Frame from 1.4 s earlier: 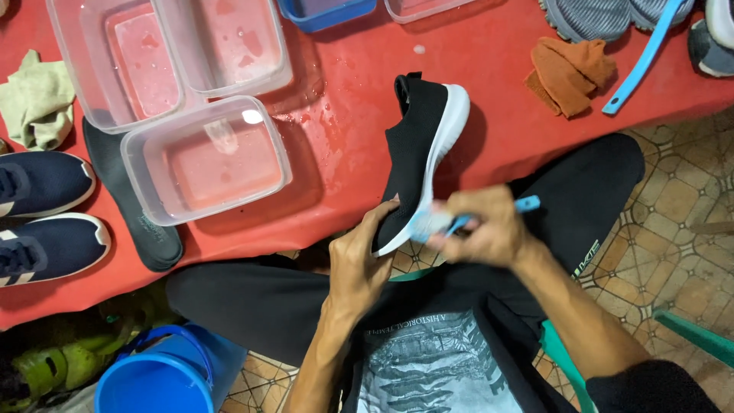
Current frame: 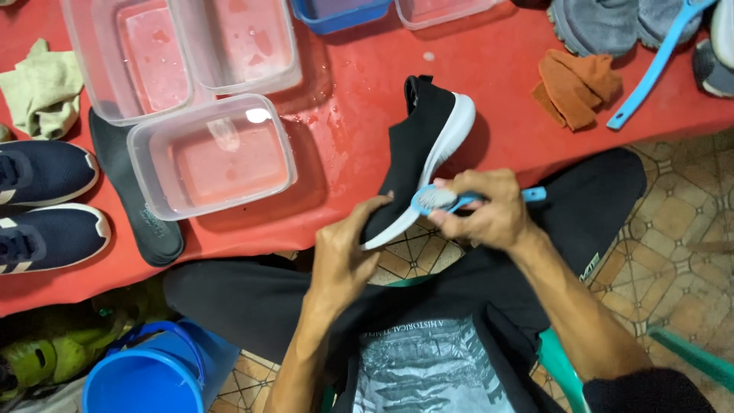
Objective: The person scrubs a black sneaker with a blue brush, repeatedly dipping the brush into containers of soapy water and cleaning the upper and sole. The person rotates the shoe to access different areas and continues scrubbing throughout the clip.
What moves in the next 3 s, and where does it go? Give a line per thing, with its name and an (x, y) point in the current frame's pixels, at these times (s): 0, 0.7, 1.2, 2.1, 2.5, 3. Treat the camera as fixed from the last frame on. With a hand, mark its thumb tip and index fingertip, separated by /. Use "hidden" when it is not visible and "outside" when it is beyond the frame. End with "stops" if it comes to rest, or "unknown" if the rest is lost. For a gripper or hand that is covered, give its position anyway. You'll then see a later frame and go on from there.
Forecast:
blue scrub brush: (476, 200) (513, 188) (485, 216) (519, 201) (482, 261) (467, 271)
left hand: (384, 247)/(392, 199) (385, 242)/(384, 204) (383, 248)/(388, 209) (384, 250)/(385, 212) stops
right hand: (427, 214)/(442, 197) (471, 183)/(487, 173) (442, 226)/(453, 204) (487, 190)/(504, 185) (427, 284)/(416, 224) (404, 298)/(399, 245)

